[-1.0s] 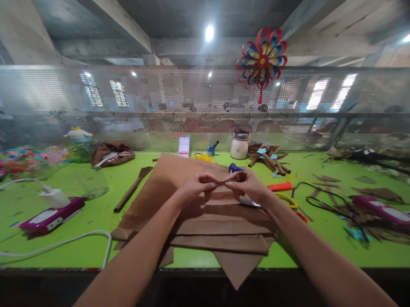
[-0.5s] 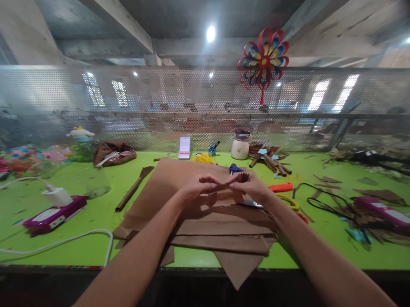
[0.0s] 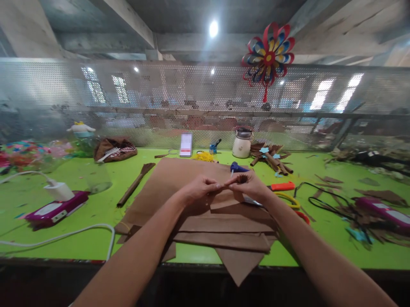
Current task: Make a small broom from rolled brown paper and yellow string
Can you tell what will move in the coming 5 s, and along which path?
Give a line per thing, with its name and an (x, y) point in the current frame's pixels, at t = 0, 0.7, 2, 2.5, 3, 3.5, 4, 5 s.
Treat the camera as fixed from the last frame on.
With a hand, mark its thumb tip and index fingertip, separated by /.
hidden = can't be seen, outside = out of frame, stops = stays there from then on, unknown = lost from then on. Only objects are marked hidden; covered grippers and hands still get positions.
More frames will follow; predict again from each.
bunch of rolled brown paper sticks: (242, 179) (240, 180) (253, 170) (243, 175) (248, 171) (244, 175) (248, 171) (240, 181)
small brown paper piece: (224, 202) (224, 202) (224, 202) (224, 202) (224, 202) (224, 202) (224, 202) (222, 191)
left hand: (224, 186)/(217, 197) (225, 187)/(218, 195) (222, 185)/(215, 192) (223, 186)/(217, 195) (221, 185)/(215, 193) (225, 187)/(218, 194) (222, 186)/(217, 193) (218, 173)/(223, 179)
right hand: (229, 187)/(226, 186) (227, 188)/(229, 189) (240, 175)/(242, 179) (229, 181)/(230, 183) (234, 177)/(241, 181) (230, 180)/(236, 185) (233, 177)/(240, 182) (227, 189)/(234, 194)

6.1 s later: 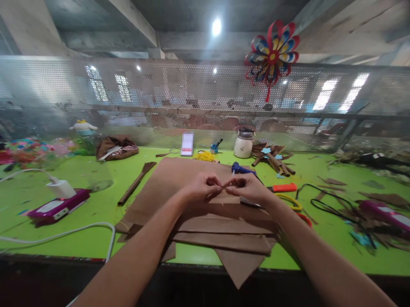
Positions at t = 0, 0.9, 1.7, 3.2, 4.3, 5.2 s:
bunch of rolled brown paper sticks: (240, 182) (241, 183) (239, 181) (250, 174) (247, 179) (245, 179)
small brown paper piece: hidden hidden hidden (228, 196) (226, 187) (223, 180)
left hand: (223, 189)/(221, 190) (226, 191)/(221, 200) (226, 190)/(222, 197) (225, 191)/(224, 196) (222, 177)/(226, 184) (219, 181)/(220, 182)
right hand: (228, 191)/(224, 190) (228, 191)/(224, 189) (227, 190)/(230, 191) (237, 180)/(240, 183) (233, 186)/(236, 193) (230, 185)/(224, 181)

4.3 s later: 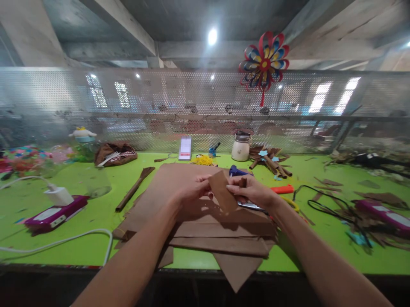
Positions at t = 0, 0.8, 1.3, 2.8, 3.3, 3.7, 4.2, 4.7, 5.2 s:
bunch of rolled brown paper sticks: (243, 182) (242, 182) (237, 188) (235, 189) (236, 189) (238, 186) (242, 186) (244, 181) (252, 171)
right hand: (229, 189)/(233, 196) (226, 188)/(221, 184) (225, 194)/(218, 192) (223, 194)/(222, 197) (224, 195)/(232, 203) (226, 195)/(235, 201) (230, 194)/(238, 200) (233, 188)/(239, 193) (239, 174)/(238, 179)

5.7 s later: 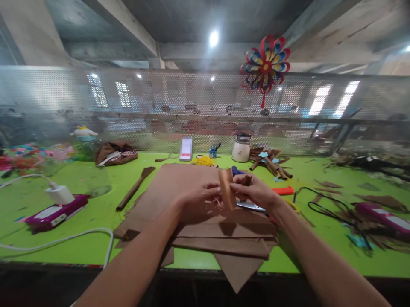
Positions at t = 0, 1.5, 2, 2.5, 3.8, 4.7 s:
bunch of rolled brown paper sticks: (245, 181) (237, 189) (239, 183) (238, 181) (245, 180) (236, 187)
left hand: (223, 187)/(228, 195) (222, 192)/(218, 203) (223, 191)/(222, 198) (223, 189)/(224, 197) (221, 191)/(215, 198) (218, 181)/(221, 184)
right hand: (232, 187)/(236, 192) (227, 194)/(220, 192) (226, 189)/(231, 193) (226, 188)/(229, 191) (233, 186)/(238, 191) (224, 192)/(230, 199)

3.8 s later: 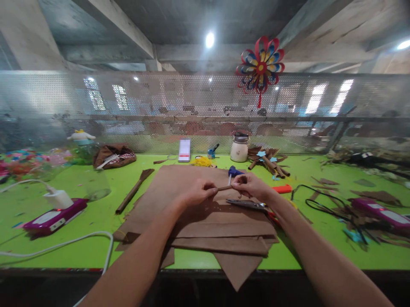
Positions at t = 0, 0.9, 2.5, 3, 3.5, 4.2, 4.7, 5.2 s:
bunch of rolled brown paper sticks: (243, 180) (234, 187) (233, 192) (233, 189) (234, 185) (235, 187) (240, 182) (244, 176)
small brown paper piece: hidden (222, 196) (219, 196) (220, 196) (221, 195) (222, 195) (222, 191) (221, 184)
left hand: (219, 191)/(214, 198) (216, 181)/(219, 185) unknown
right hand: (232, 186)/(236, 190) (222, 192)/(228, 198) (224, 199)/(219, 199) (226, 198)/(220, 195) (222, 195)/(227, 196) (225, 193)/(231, 200) (228, 188)/(233, 192) (235, 180)/(231, 183)

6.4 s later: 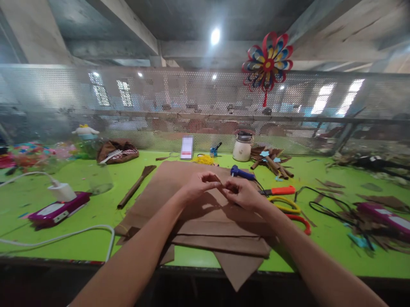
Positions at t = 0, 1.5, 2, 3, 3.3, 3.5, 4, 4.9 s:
bunch of rolled brown paper sticks: (234, 189) (241, 183) (239, 186) (238, 184) (237, 184) (237, 184) (237, 186) (241, 185)
left hand: (221, 185)/(220, 183) (221, 192)/(221, 194) (223, 190)/(219, 200) (224, 195)/(219, 203) (225, 194)/(221, 201) (226, 195)/(222, 202) (225, 196)/(222, 203) (221, 195)/(216, 201)
right hand: (224, 191)/(227, 195) (229, 192)/(225, 189) (227, 194)/(222, 193) (226, 192)/(230, 195) (225, 193)/(229, 197) (225, 193)/(228, 196) (226, 195)/(230, 200) (230, 192)/(235, 198)

